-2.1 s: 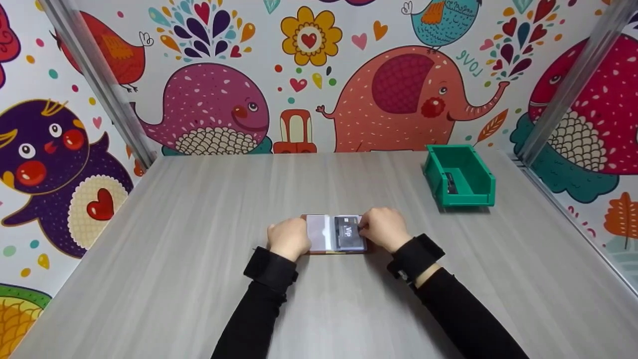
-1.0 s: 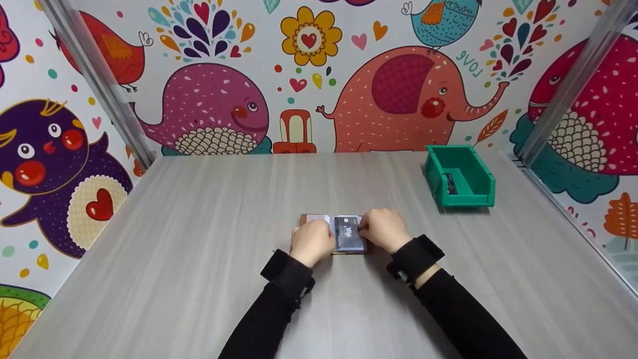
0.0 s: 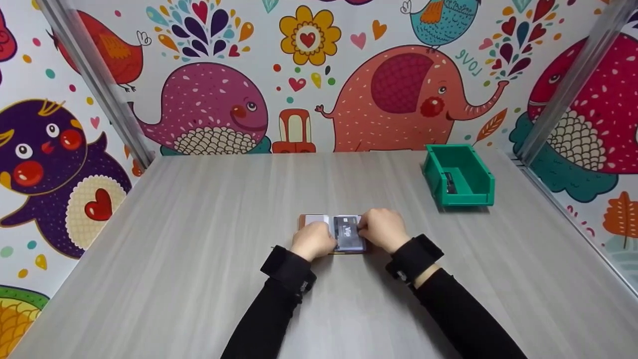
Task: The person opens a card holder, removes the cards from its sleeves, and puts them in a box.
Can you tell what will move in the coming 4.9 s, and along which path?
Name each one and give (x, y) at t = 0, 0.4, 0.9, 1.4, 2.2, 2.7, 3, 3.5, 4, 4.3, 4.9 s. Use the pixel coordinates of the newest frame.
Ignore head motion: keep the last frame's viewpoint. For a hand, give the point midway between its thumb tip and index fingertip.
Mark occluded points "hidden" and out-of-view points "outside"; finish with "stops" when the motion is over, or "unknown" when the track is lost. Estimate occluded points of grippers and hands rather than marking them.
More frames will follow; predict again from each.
black VIP card: (346, 232) (346, 232) (345, 232) (346, 232) (345, 232) (342, 232) (339, 232) (333, 231) (329, 231) (327, 230) (325, 225)
left hand: (328, 248) (332, 245) (332, 245) (332, 245) (330, 246) (329, 246) (324, 245) (319, 246) (315, 246) (314, 245) (312, 241)

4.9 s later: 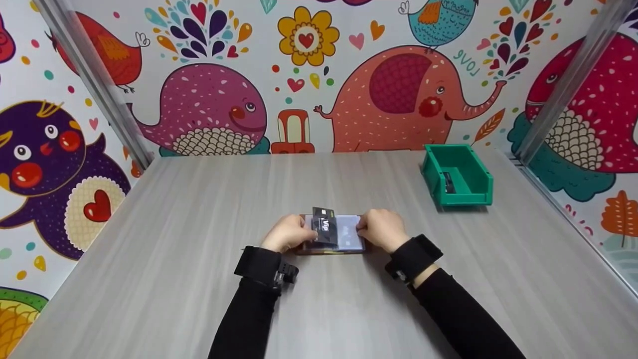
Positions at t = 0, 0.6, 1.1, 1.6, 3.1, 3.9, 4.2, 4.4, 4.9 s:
black VIP card: (324, 225) (330, 218) (334, 218) (335, 217) (345, 215) (348, 211) (351, 208) (360, 202) (382, 196)
left hand: (311, 242) (313, 237) (316, 236) (318, 236) (329, 236) (335, 233) (333, 231) (326, 229) (311, 231)
right hand: (357, 234) (359, 234) (359, 234) (360, 226) (357, 232) (361, 230) (366, 225) (374, 221) (395, 213)

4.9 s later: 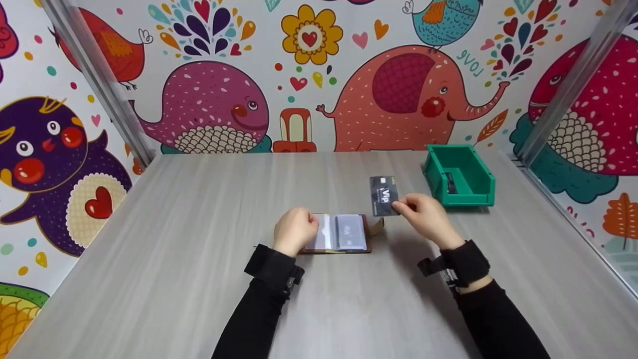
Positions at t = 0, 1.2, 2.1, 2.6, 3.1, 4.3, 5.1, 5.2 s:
black VIP card: (384, 195) (458, 179) (469, 171) (467, 170) (460, 169) (452, 181) stops
right hand: (397, 213) (468, 194) (479, 185) (478, 183) (473, 179) (460, 177) (425, 189) (420, 191)

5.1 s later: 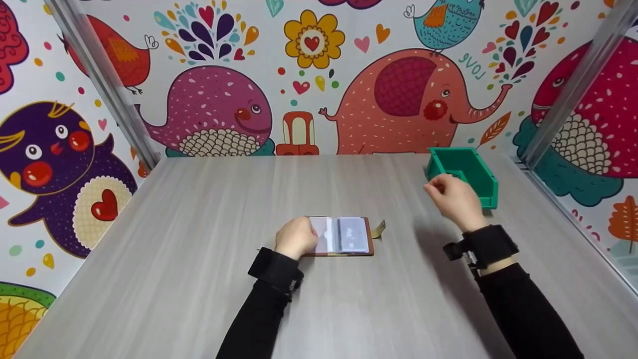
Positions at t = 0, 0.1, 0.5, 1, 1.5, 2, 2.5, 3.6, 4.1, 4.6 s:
right hand: (427, 192) (422, 194) (401, 204) (380, 216) (369, 224) (363, 224) (360, 226) (359, 230) (357, 234) (353, 237)

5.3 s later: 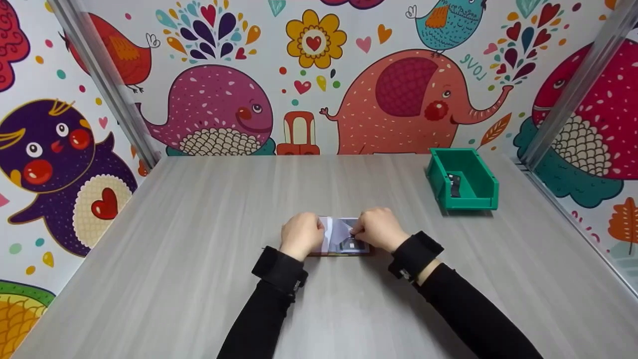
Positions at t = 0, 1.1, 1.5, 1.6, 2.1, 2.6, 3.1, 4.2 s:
left hand: (317, 238) (343, 240) (342, 246) (341, 246) (338, 243) (336, 243) (336, 242) (315, 237)

